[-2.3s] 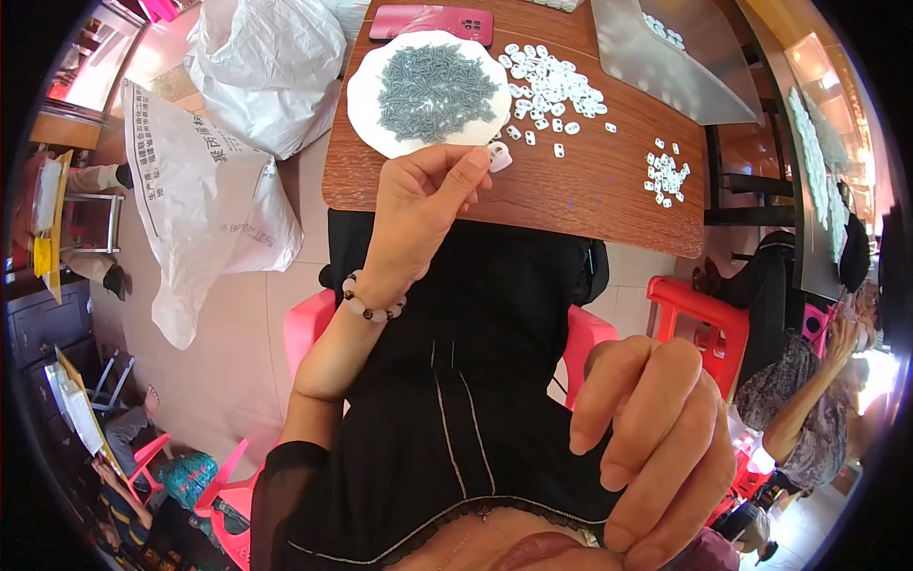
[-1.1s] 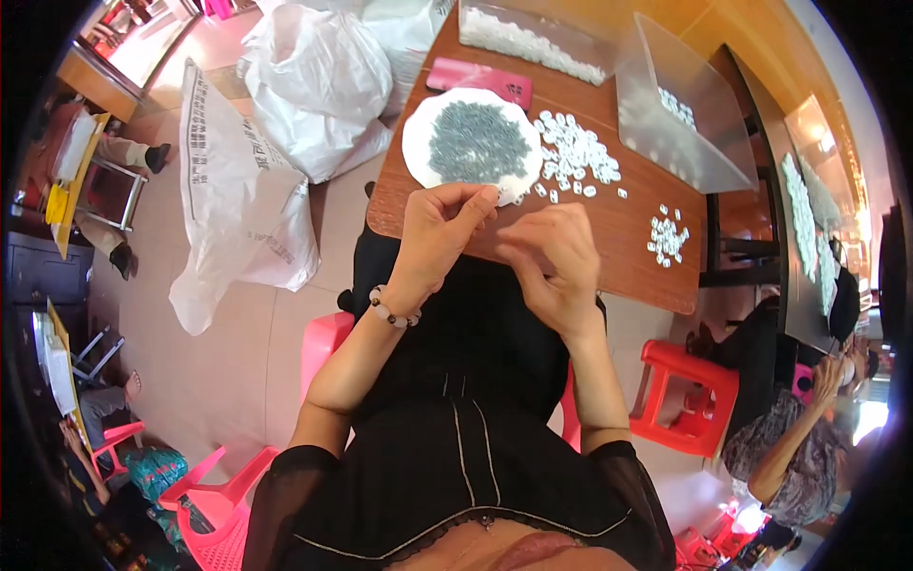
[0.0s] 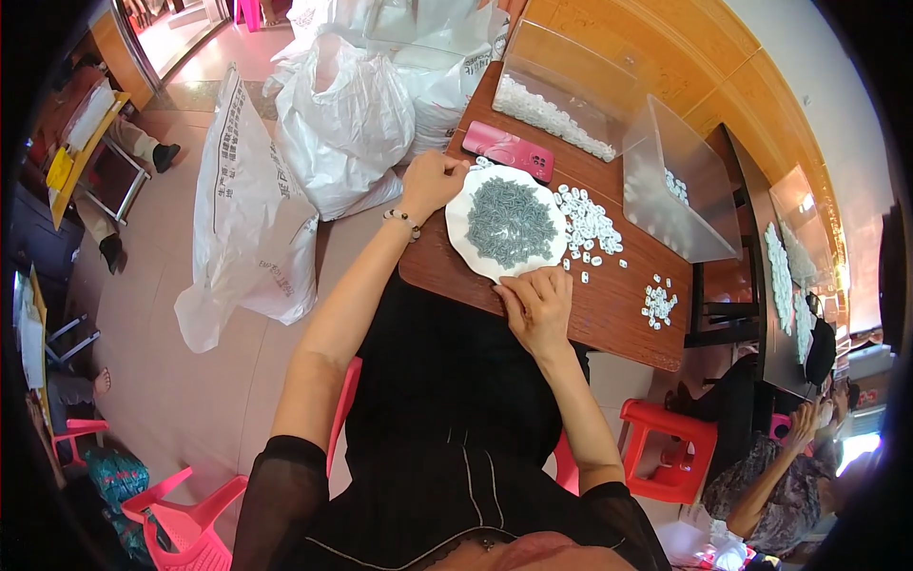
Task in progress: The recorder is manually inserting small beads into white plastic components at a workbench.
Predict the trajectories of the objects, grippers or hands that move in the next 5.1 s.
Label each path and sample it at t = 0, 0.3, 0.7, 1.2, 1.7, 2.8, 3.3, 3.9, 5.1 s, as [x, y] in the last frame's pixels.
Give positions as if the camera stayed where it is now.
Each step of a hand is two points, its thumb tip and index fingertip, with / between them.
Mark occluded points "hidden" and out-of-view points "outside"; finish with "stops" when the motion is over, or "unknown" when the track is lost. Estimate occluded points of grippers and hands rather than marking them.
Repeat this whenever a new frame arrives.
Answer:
white oval plastic housing: [596, 261] [596, 261] [596, 261] [596, 261] [596, 261] [600, 264] [566, 331] [543, 331] hidden
left hand: [465, 165]/[458, 169] [466, 165]/[458, 174] [460, 160]/[451, 172] [455, 153]/[444, 155] [474, 167]/[469, 153] [547, 340]/[551, 339] [556, 331]/[560, 328] [538, 321]/[543, 325] [530, 238]/[527, 228]
right hand: [503, 290]/[508, 283] [504, 290]/[508, 283] [464, 363]/[454, 350] [478, 330]/[482, 309] [480, 325]/[487, 299] [600, 268]/[603, 260] [565, 339]/[574, 329] [586, 282]/[584, 272] [589, 294]/[591, 290]

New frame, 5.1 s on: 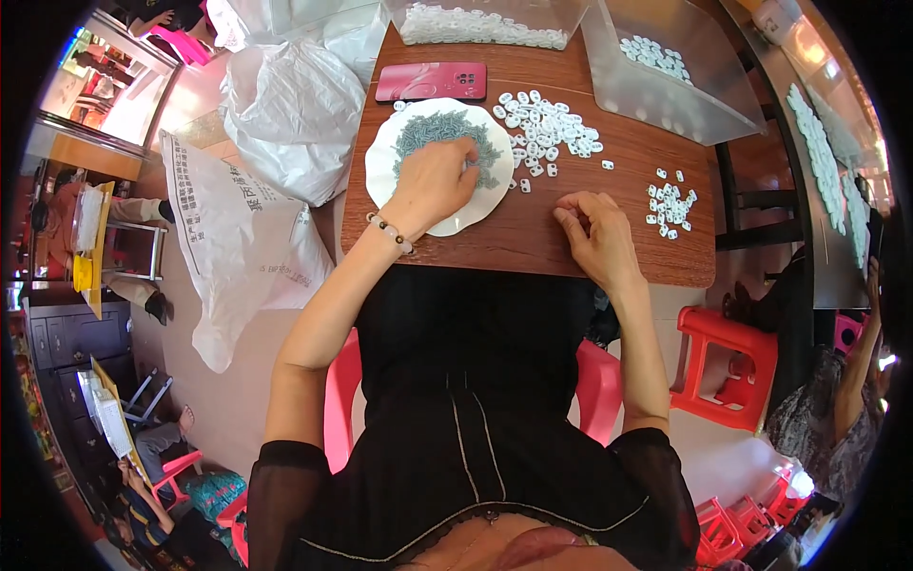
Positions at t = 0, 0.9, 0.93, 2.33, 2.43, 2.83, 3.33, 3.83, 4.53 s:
tiny metal spring: hidden hidden hidden [467, 176] [466, 175] [463, 176] [464, 180] [446, 173] [441, 166]
left hand: [476, 168]/[472, 157] [480, 178]/[476, 179] [479, 178]/[476, 179] [458, 178]/[461, 178] [458, 177]/[459, 177] [456, 179]/[458, 181] [454, 179]/[456, 181] [441, 174]/[437, 183] [436, 175]/[437, 173]
right hand: [565, 214]/[569, 208] [559, 220]/[562, 213] [558, 220]/[561, 213] [475, 176]/[474, 171] [475, 176]/[474, 171] [471, 179]/[473, 175] [473, 182]/[477, 179] [478, 179]/[482, 170] [471, 165]/[477, 164]

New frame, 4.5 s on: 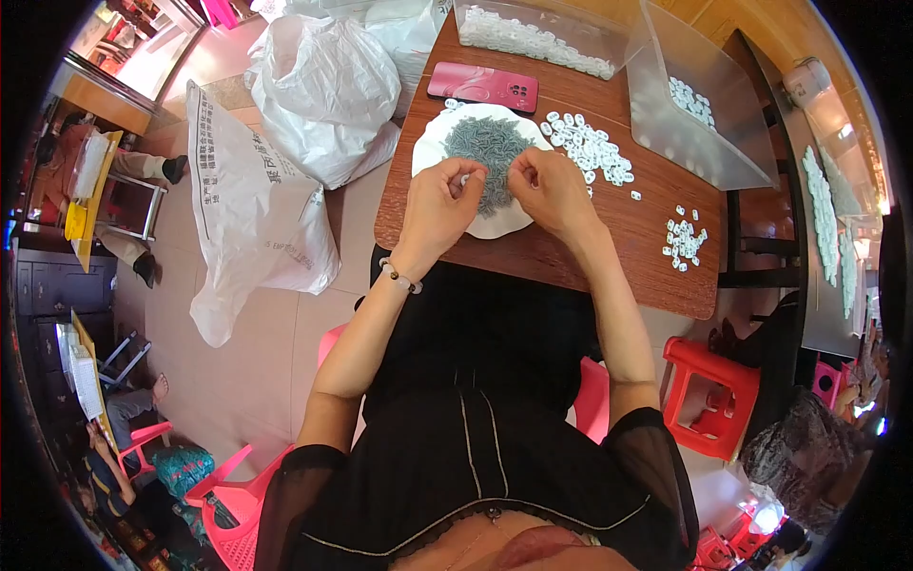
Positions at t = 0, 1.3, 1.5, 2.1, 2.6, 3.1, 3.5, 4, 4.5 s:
white oval plastic housing: [465, 178] [548, 233] [552, 235] [557, 239] [560, 243] [556, 247] [552, 247] [547, 252] [545, 255]
small white rectangular plastic insert: hidden [583, 235] [585, 240] [590, 245] [591, 247] [585, 253] [581, 254] [578, 256] [575, 258]
tiny metal spring: [486, 170] [574, 236] [579, 240] [584, 244] [586, 248] [580, 252] [576, 253] [573, 256] [570, 257]
left hand: [482, 178]/[480, 177] [568, 236]/[567, 241] [571, 241]/[571, 243] [577, 243]/[573, 248] [580, 248]/[575, 251] [575, 253]/[570, 256] [571, 253]/[566, 255] [567, 256]/[563, 259] [565, 257]/[561, 262]
right hand: [515, 175]/[519, 175] [591, 233]/[585, 236] [590, 240]/[585, 244] [596, 244]/[596, 252] [597, 247]/[595, 255] [591, 253]/[588, 260] [584, 253]/[582, 262] stops

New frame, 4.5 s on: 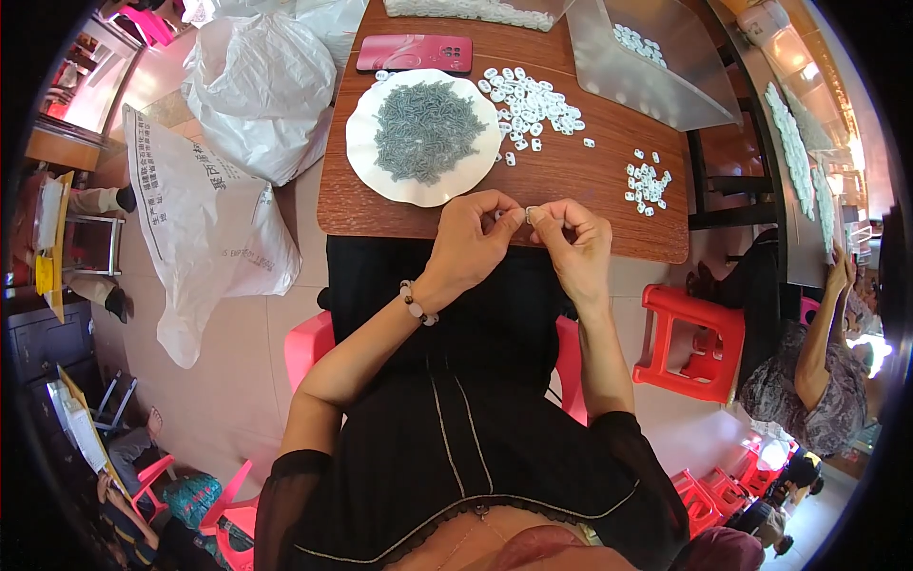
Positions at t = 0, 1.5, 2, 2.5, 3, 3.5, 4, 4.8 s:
small white rectangular plastic insert: [531, 214] [534, 212] [532, 215] [537, 211] [539, 213] [533, 217] [529, 219] [551, 206]
tiny metal spring: [525, 214] [529, 213] [527, 215] [530, 213] [532, 214] [529, 217] [525, 219] [542, 205]
left hand: [520, 214]/[516, 221] [522, 216]/[521, 221] [518, 216]/[516, 221] [521, 213]/[519, 217] [522, 214]/[518, 219] [521, 217]/[519, 220] [520, 219]/[517, 222] [513, 200]/[524, 194]
right hand: [537, 212]/[534, 221] [540, 210]/[539, 220] [537, 213]/[538, 222] [542, 211]/[541, 219] [543, 214]/[542, 222] [538, 215]/[539, 223] [534, 218]/[533, 226] [557, 206]/[551, 215]

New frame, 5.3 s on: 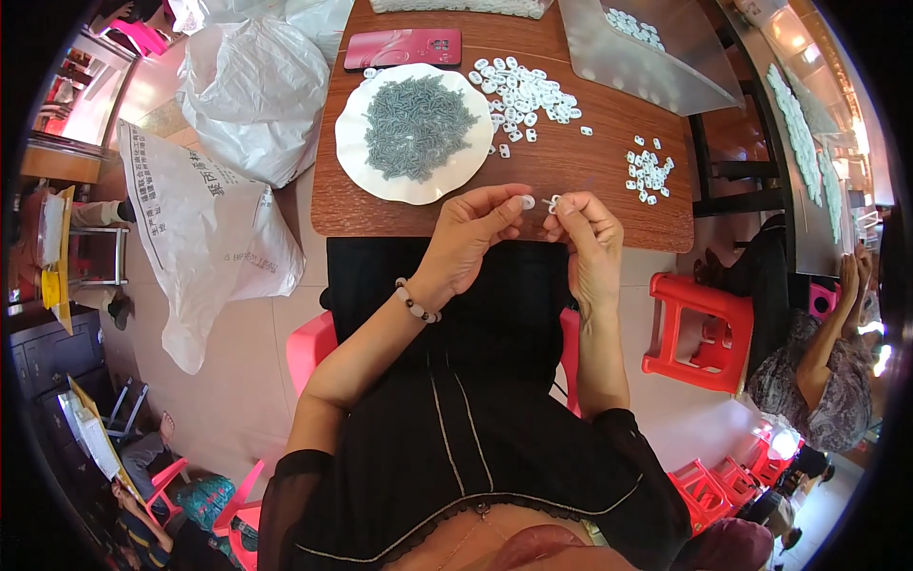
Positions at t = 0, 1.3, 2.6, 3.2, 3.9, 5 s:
white oval plastic housing: [526, 203] [522, 248] [512, 252] [516, 251] [518, 255] [518, 258]
small white rectangular plastic insert: [553, 203] [526, 251] [538, 261] [537, 261] [538, 258] [525, 261]
tiny metal spring: [545, 201] hidden [528, 260] [528, 259] [530, 258] hidden
left hand: [517, 203]/[526, 193] [521, 242]/[531, 237] [502, 256]/[512, 240] [506, 251]/[518, 241] [509, 257]/[517, 244] [513, 263]/[520, 249]
right hand: [565, 202]/[554, 207] [535, 250]/[528, 258] [547, 263]/[538, 266] [543, 259]/[540, 269] [543, 259]/[541, 267] [528, 262]/[531, 266]

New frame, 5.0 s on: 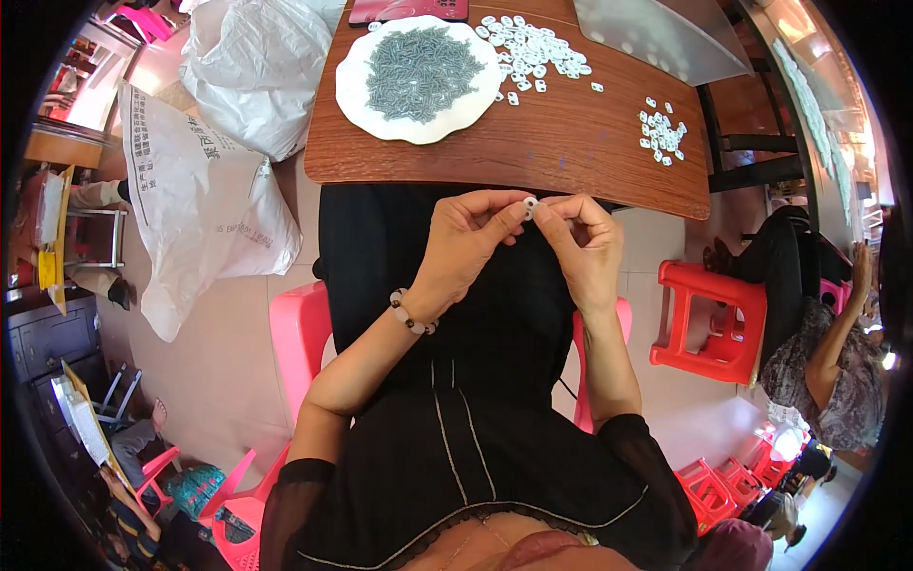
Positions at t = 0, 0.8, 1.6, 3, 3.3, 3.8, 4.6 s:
white oval plastic housing: [529, 207] [546, 218] [547, 226] [539, 232] stops
small white rectangular plastic insert: [536, 210] [557, 223] [556, 231] [546, 237] [543, 240] [542, 239] hidden
left hand: [524, 210]/[531, 199] [538, 211]/[546, 212] [531, 215]/[539, 225] [532, 229]/[536, 244] stops
right hand: [541, 211]/[543, 216] [543, 238]/[548, 191] [540, 252]/[536, 205] [534, 255]/[519, 216] [533, 260]/[515, 215] [532, 257]/[514, 221] [543, 234]/[517, 229]

